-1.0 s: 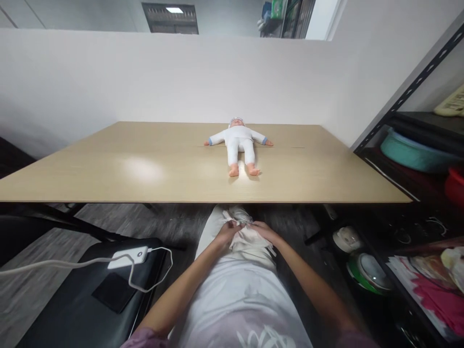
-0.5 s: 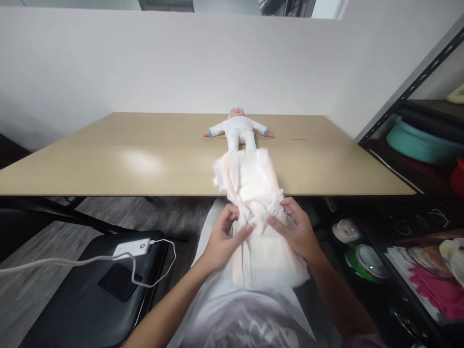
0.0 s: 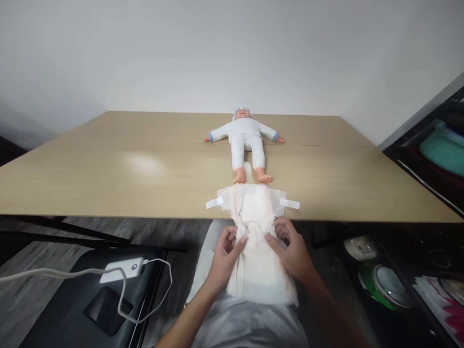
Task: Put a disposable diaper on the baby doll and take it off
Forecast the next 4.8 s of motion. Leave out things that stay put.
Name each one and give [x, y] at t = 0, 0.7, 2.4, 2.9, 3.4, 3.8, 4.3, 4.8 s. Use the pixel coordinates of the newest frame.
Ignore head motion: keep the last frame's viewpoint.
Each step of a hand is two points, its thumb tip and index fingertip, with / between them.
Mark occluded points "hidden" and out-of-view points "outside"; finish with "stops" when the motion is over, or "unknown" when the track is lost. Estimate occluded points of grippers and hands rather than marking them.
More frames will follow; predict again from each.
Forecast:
white disposable diaper: [256, 237] [248, 217] [240, 171] [238, 161] [234, 149] stops
left hand: [247, 236]/[238, 239] [227, 222]/[229, 213] [251, 129]/[255, 119] [250, 122]/[252, 112] [247, 148]/[254, 142] [229, 163]/[234, 154] [220, 171]/[228, 162] [217, 172]/[228, 165]
right hand: [266, 233]/[273, 229] [239, 207]/[237, 187] [231, 163]/[229, 154] unknown

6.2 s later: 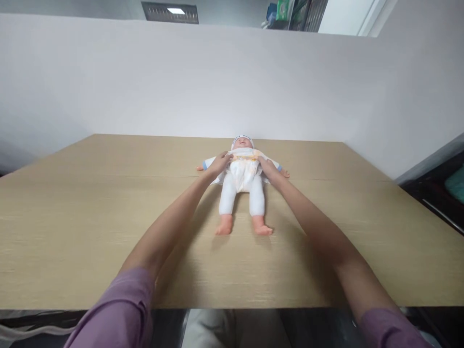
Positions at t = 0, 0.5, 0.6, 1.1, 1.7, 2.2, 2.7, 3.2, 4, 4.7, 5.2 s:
white disposable diaper: [244, 172] [244, 196] [245, 196] [249, 200] [247, 206] [247, 203] [247, 199] [241, 205] [244, 201] stops
right hand: [253, 156]/[251, 160] [258, 181]/[258, 181] [265, 182]/[266, 179] [275, 201]/[282, 201] [272, 181]/[279, 190] [266, 196]/[257, 183] [264, 196]/[253, 183] [229, 190]/[234, 191] [244, 182]/[236, 172] [255, 223]/[258, 223] [254, 231]/[252, 221]

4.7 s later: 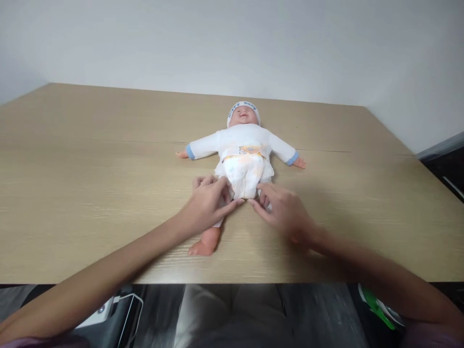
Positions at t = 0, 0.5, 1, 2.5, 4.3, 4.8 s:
baby doll in white outfit: [244, 158] [244, 158] [244, 158] [246, 158] outside hidden
left hand: [244, 201]/[228, 199] [238, 194]/[235, 193] [237, 189]/[222, 181] [219, 157]/[212, 140] unknown
right hand: [255, 199]/[258, 198] [252, 207]/[251, 196] [253, 196]/[262, 184] [274, 159]/[280, 141] outside outside

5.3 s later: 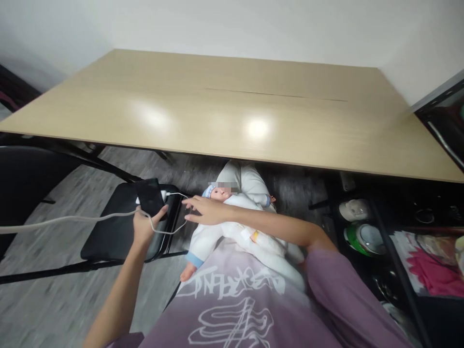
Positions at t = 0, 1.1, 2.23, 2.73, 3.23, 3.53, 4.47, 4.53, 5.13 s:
black smartphone: hidden [188, 189] [189, 189] [190, 189] [195, 194] [199, 195] [194, 192] stops

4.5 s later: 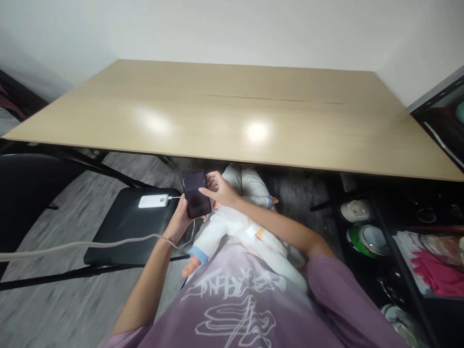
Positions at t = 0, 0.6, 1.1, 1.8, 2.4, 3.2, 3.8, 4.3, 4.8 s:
black smartphone: [196, 194] [196, 193] [197, 193] [197, 193] [202, 193] [187, 196] [203, 195] [196, 195] [155, 218]
left hand: [189, 198]/[196, 192] [189, 196]/[196, 190] [190, 196]/[196, 190] [190, 197]/[196, 190] [196, 198]/[201, 190] [181, 198]/[188, 191] [194, 199]/[200, 192] [188, 197]/[195, 192] [148, 218]/[158, 214]
right hand: [197, 191]/[206, 179] [204, 185]/[204, 177] [202, 186]/[203, 177] [202, 188]/[203, 178] [196, 193]/[205, 180] [201, 190]/[204, 183] [196, 193]/[206, 186] [204, 182]/[209, 183] [210, 183]/[213, 185]

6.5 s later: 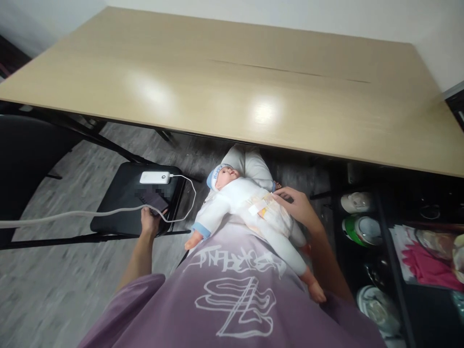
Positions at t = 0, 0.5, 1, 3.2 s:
white disposable diaper: [271, 215] [272, 214] [270, 220] [308, 245]
right hand: [274, 196]/[273, 196] [281, 184]/[282, 188] [257, 201]/[267, 206] [277, 228]/[286, 236]

